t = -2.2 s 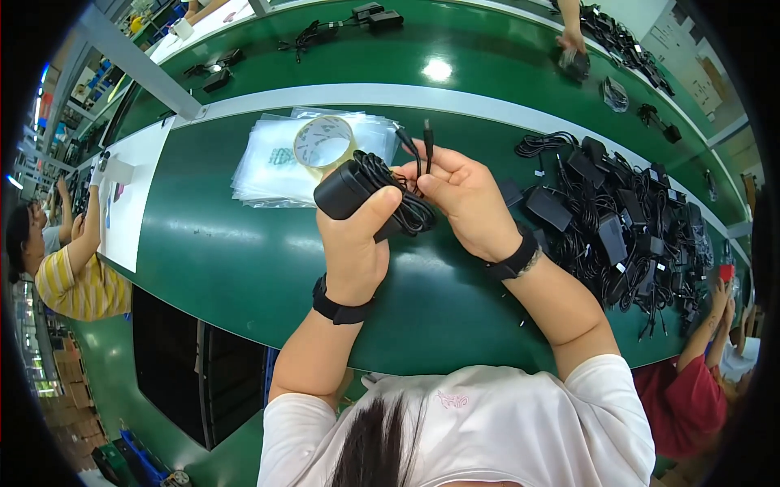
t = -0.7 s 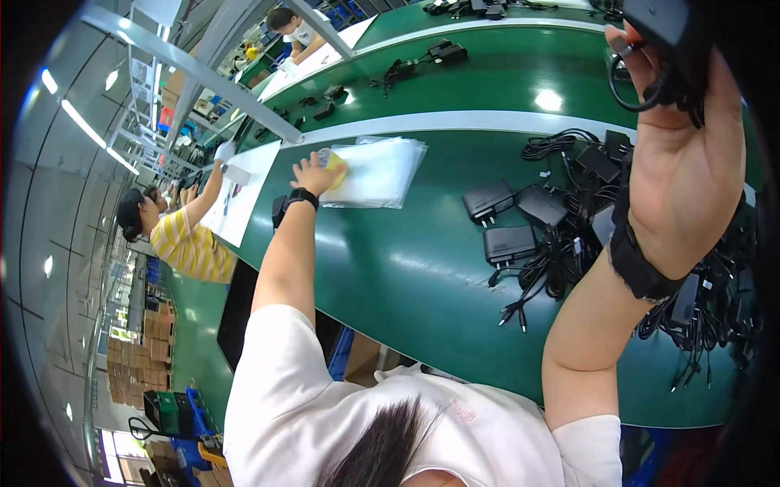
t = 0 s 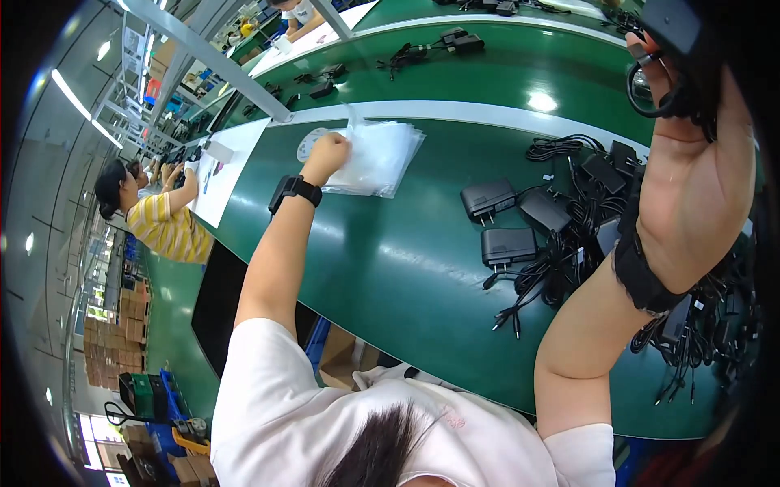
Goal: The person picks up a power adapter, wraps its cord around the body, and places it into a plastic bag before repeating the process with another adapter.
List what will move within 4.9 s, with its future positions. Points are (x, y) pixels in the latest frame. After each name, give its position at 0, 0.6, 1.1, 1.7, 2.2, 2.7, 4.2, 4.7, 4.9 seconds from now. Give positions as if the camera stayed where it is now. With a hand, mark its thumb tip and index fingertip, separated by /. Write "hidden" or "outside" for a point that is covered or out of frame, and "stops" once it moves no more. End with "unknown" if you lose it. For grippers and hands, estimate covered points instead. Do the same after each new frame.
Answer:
black power adapter with cord: (680, 55) outside (413, 133) (455, 115) (451, 182) (451, 196) (396, 127) (386, 112) (383, 111)
clear plastic bag: (360, 144) (348, 149) (402, 151) (445, 162) (417, 204) (382, 164) (387, 116) (397, 119) (402, 118)
left hand: (354, 148)/(352, 156) (351, 142)/(340, 143) (429, 180)/(413, 181) (418, 127)/(416, 133) (412, 169)/(423, 177) (439, 177)/(436, 177) (446, 171)/(431, 155) (387, 108)/(393, 93) (393, 111)/(397, 100)

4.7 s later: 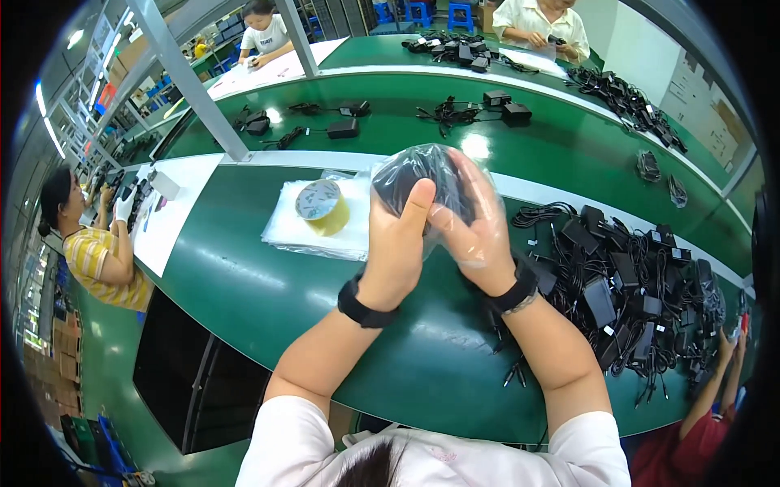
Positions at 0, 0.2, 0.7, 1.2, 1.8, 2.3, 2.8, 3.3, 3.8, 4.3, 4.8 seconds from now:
black power adapter with cord: (417, 185) (411, 183) (405, 201) (355, 191) (400, 205) (439, 228) (432, 234) (421, 219) (548, 146) (611, 169) (611, 169)
black power adapter with cord: (344, 128) (344, 128) (344, 128) (344, 128) (344, 128) (344, 128) (344, 128) (344, 128) (344, 128) (344, 128) (464, 67)
clear plastic bag: (429, 195) (431, 194) (425, 205) (381, 168) (429, 180) (441, 203) (434, 207) (422, 210) (548, 146) (611, 169) (611, 169)
left hand: (425, 184)/(418, 162) (427, 186)/(422, 171) (414, 199)/(416, 179) (357, 171)/(366, 155) (421, 203)/(408, 173) (442, 204)/(442, 183) (399, 200)/(409, 211) (404, 187)/(410, 187) (331, 219)/(333, 214) (359, 238)/(354, 233) (367, 239)/(357, 225)
right hand: (432, 210)/(444, 157) (432, 208)/(439, 161) (424, 228)/(425, 168) (563, 145)/(554, 143) (470, 181)/(423, 168) (479, 198)/(464, 181) (452, 192)/(430, 204) (444, 196)/(427, 187) (547, 150)/(542, 143) (441, 140)/(434, 115) (414, 81)/(438, 50)

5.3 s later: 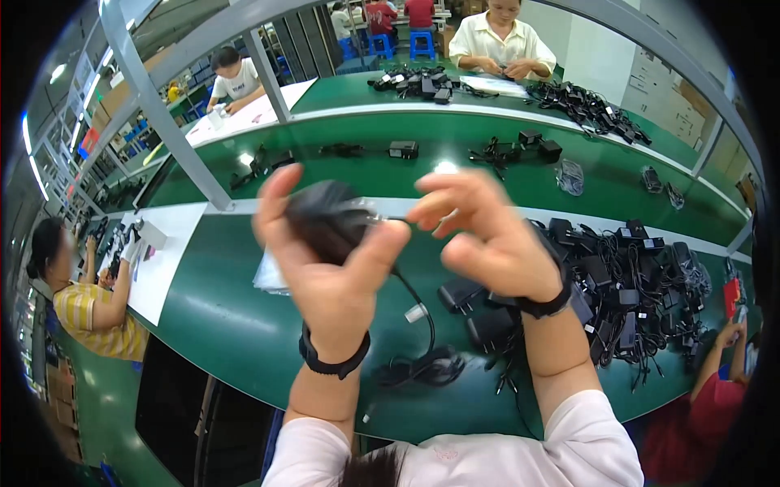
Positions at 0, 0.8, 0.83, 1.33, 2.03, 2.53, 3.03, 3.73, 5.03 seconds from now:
black power adapter with cord: (331, 222) (331, 205) (340, 208) (365, 209) (401, 216) (410, 219) (367, 221) (391, 205) (464, 163)
left hand: (388, 235)/(293, 177) (340, 187)/(308, 175) (360, 193)/(326, 176) (409, 214)/(354, 176) (428, 213)/(389, 184) (450, 241)/(406, 191) (416, 229)/(349, 192) (409, 202)/(371, 182) (336, 272)/(325, 268)
right hand: (429, 275)/(415, 197) (449, 193)/(452, 184) (450, 191)/(455, 182) (459, 197)/(457, 185) (453, 175)/(408, 179) (442, 190)/(426, 159) (419, 200)/(390, 217) (401, 249)/(415, 172) (474, 159)/(481, 128)

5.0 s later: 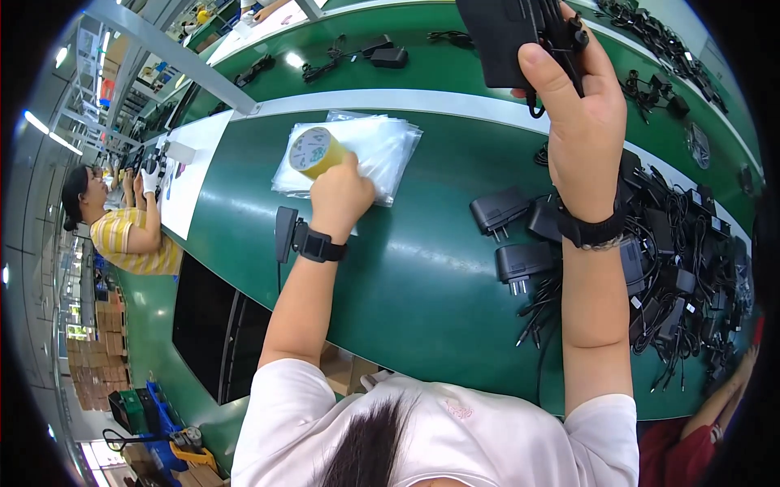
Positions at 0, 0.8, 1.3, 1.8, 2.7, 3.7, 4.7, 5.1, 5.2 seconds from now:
black power adapter with cord: (518, 37) (516, 38) (429, 117) (449, 172) (440, 139) (421, 154) (408, 167) (407, 179) (403, 176)
clear plastic bag: (378, 158) (386, 157) (428, 191) (427, 183) (412, 150) (424, 150) (422, 170) (418, 179) (415, 176)
left hand: (364, 172)/(353, 168) (383, 169)/(372, 169) (450, 184)/(425, 192) (410, 155)/(412, 161) (475, 173)/(460, 167) (392, 129)/(425, 129) (436, 188)/(429, 155) (440, 201)/(431, 156) (435, 194)/(426, 153)
right hand: (536, 36)/(548, 5) (534, 38)/(548, 6) (447, 109)/(437, 113) (463, 199)/(464, 134) (462, 173)/(457, 133) (420, 164)/(445, 108) (439, 162)/(435, 143) (437, 161)/(425, 143) (435, 166)/(427, 145)

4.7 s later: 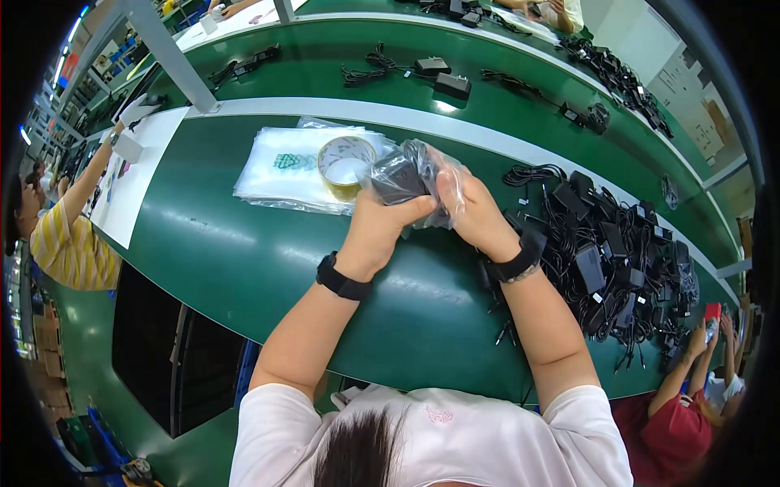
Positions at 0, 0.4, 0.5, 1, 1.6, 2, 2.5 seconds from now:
black power adapter with cord: (402, 179) (403, 190) (399, 187) (362, 167) (365, 169) (404, 188) (400, 193)
clear plastic bag: (417, 183) (415, 190) (411, 188) (378, 158) (407, 143) (440, 157) (429, 171)
left hand: (434, 200)/(424, 168) (439, 212)/(427, 170) (434, 205)/(423, 166) (378, 171)/(379, 153) (380, 174)/(380, 150) (438, 195)/(422, 159) (432, 193)/(421, 173)
right hand: (433, 176)/(427, 158) (433, 175)/(420, 157) (429, 179)/(420, 159) (403, 204)/(410, 183) (515, 138)/(505, 107) (446, 156)/(422, 156) (432, 188)/(430, 179)

